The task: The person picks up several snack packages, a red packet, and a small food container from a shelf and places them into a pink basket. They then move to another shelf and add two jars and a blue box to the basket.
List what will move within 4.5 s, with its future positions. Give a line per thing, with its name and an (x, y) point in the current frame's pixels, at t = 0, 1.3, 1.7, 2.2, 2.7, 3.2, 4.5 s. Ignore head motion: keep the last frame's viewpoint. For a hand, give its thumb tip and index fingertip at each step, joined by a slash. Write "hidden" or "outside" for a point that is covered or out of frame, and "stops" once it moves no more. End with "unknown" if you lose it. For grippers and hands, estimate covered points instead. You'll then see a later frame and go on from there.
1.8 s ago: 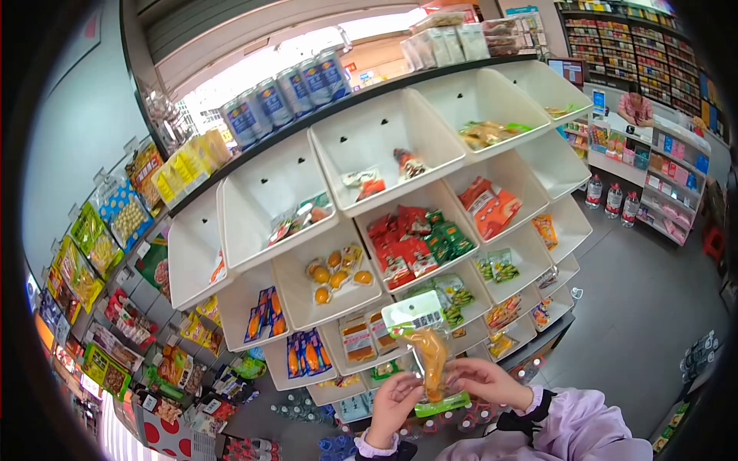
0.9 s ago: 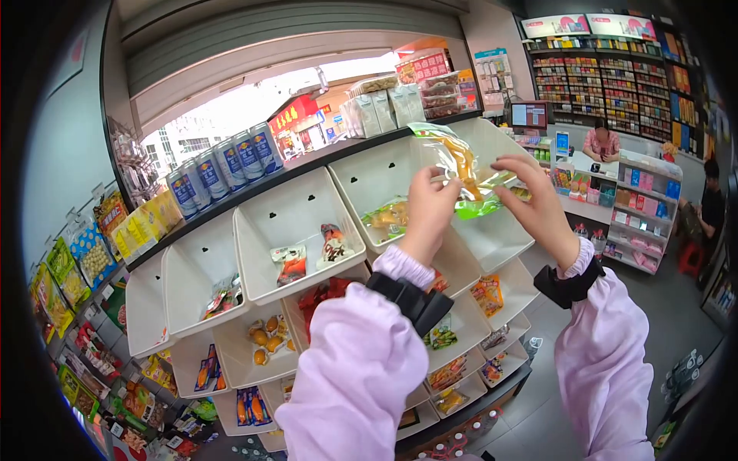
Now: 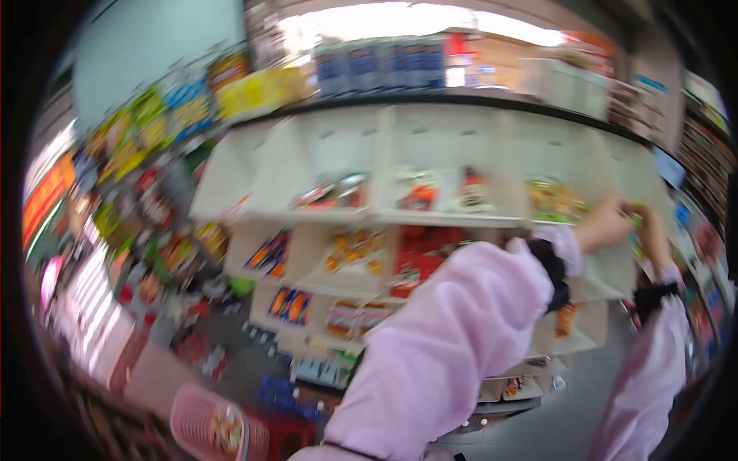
clear and green chicken foot snack pack: hidden (224, 420) (226, 418) (192, 418) (201, 379) (319, 366) (553, 186)
left hand: (625, 220)/(624, 214) (235, 440)/(237, 440) (232, 429)/(232, 430) (194, 430)/(192, 431) (192, 406)/(188, 404) (288, 400)/(286, 396) (550, 235)/(549, 222)
right hand: (639, 226)/(635, 207) (263, 426)/(261, 420) (269, 444)/(269, 439) (242, 438)/(242, 432) (220, 421)/(221, 406) (319, 408)/(322, 386) (566, 196)/(566, 179)

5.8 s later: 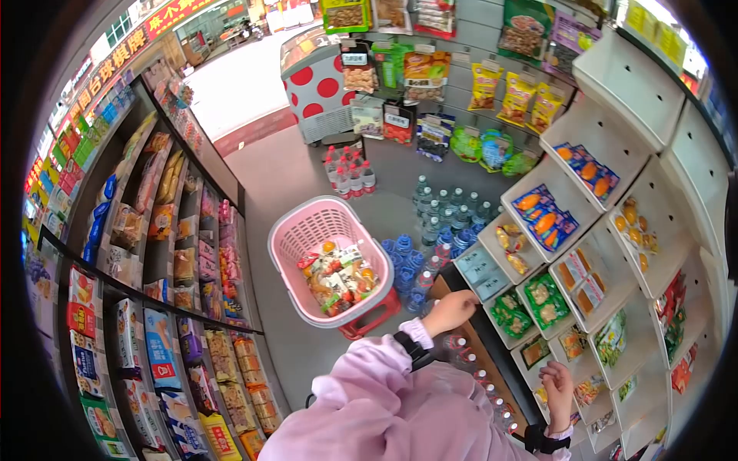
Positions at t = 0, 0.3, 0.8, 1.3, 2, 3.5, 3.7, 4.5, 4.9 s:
white and red snack pouch: hidden hidden hidden (345, 280) (377, 269) hidden hidden hidden hidden
left hand: (473, 306)/(477, 300) (357, 279)/(361, 274) (334, 283)/(336, 281) (340, 281)/(341, 282) (369, 265)/(376, 261) unknown
right hand: (546, 377)/(551, 363) (466, 332)/(467, 317) (395, 329)/(396, 322) (387, 329)/(387, 324) (397, 301)/(410, 277) unknown

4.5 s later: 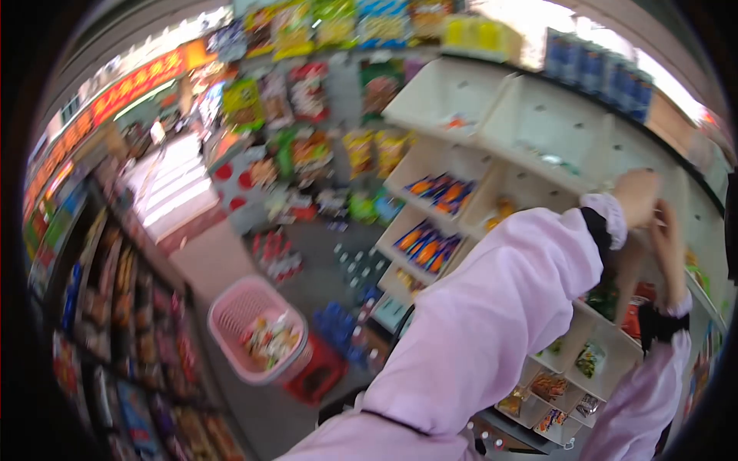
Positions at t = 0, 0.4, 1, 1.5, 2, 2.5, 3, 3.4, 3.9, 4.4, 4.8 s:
white and red snack pouch: hidden hidden hidden (280, 350) (287, 356) (282, 353) (255, 315) (329, 277) (615, 276) (676, 187) (646, 214)
left hand: (649, 213)/(647, 196) (450, 269)/(459, 254) (266, 341)/(269, 340) (281, 356)/(283, 357) (297, 362)/(299, 363) (286, 362)/(284, 365) (250, 332)/(248, 334) (317, 296)/(314, 296) (584, 291)/(589, 281) (656, 193)/(651, 193) (643, 221)/(641, 216)
right hand: (654, 222)/(656, 201) (552, 319)/(558, 294) (375, 352)/(374, 342) (324, 372)/(324, 366) (328, 389)/(329, 384) (324, 383)/(324, 378) (302, 355)/(303, 349) (341, 336)/(349, 307) (585, 341)/(619, 299) (682, 222)/(697, 199) (658, 225)/(656, 229)

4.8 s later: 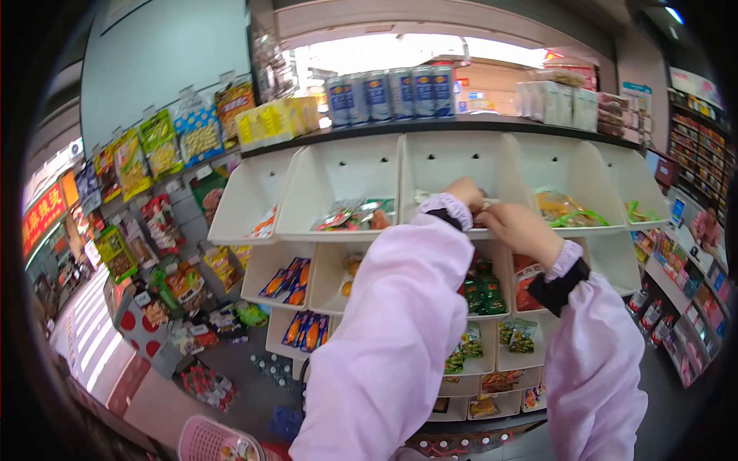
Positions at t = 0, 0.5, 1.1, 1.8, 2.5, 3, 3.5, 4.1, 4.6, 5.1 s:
small vacuum-packed yellow egg: (260, 452) (260, 452) (260, 452) (260, 452) (241, 450) (236, 437) (318, 392) (364, 295) hidden hidden
left hand: (480, 213)/(478, 207) (438, 239)/(432, 236) (243, 436)/(242, 431) (257, 455)/(261, 459) (239, 451)/(240, 452) (230, 441)/(232, 441) (306, 391)/(303, 395) (363, 291)/(360, 298) (336, 299)/(337, 294) (229, 437)/(227, 432)
right hand: (485, 217)/(489, 217) (483, 258)/(475, 239) (338, 423)/(332, 413) outside outside (252, 447)/(257, 438) (330, 395)/(328, 388) (363, 313)/(368, 307) (338, 314)/(342, 307) (278, 433)/(271, 425)

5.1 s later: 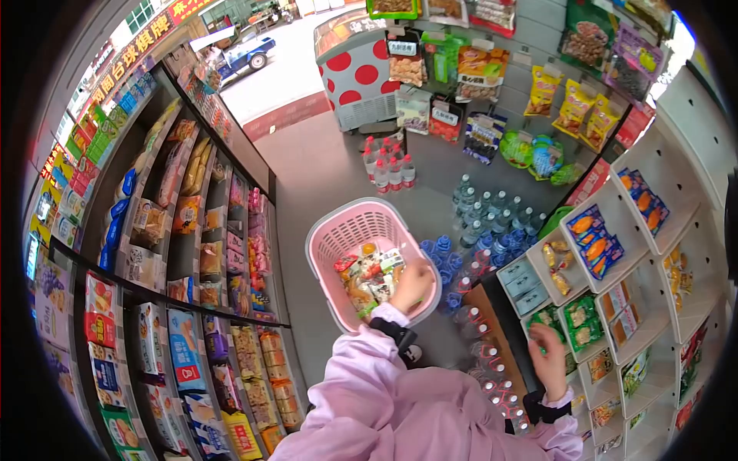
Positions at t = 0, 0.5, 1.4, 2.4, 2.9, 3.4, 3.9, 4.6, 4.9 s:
small red snack packet: (345, 264) (345, 264) (350, 258) (588, 389) hidden (696, 344) hidden hidden hidden
left hand: (429, 274)/(429, 265) (356, 283)/(355, 280) (358, 261)/(358, 250) (595, 386)/(615, 364) (685, 375)/(701, 353) (682, 362)/(691, 346) (588, 322)/(599, 297) (370, 293)/(368, 291) (376, 298)/(378, 298)
right hand: (532, 344)/(533, 329) (458, 352)/(458, 345) (440, 348)/(439, 343) (588, 402)/(589, 388) unknown

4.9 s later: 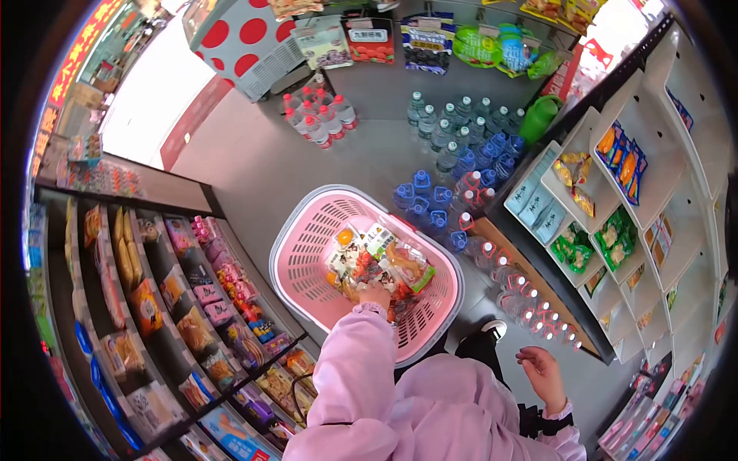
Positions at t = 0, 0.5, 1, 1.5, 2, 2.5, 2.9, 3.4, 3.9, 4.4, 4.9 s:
clear and green chicken foot snack pack: (367, 280) (349, 283) (602, 314) hidden hidden hidden hidden hidden hidden hidden hidden
left hand: (383, 297)/(385, 294) (366, 288)/(364, 285) (564, 317)/(559, 305) unknown
right hand: (525, 363)/(524, 352) (513, 365)/(511, 354) (541, 386)/(537, 361) (688, 382)/(692, 366) unknown

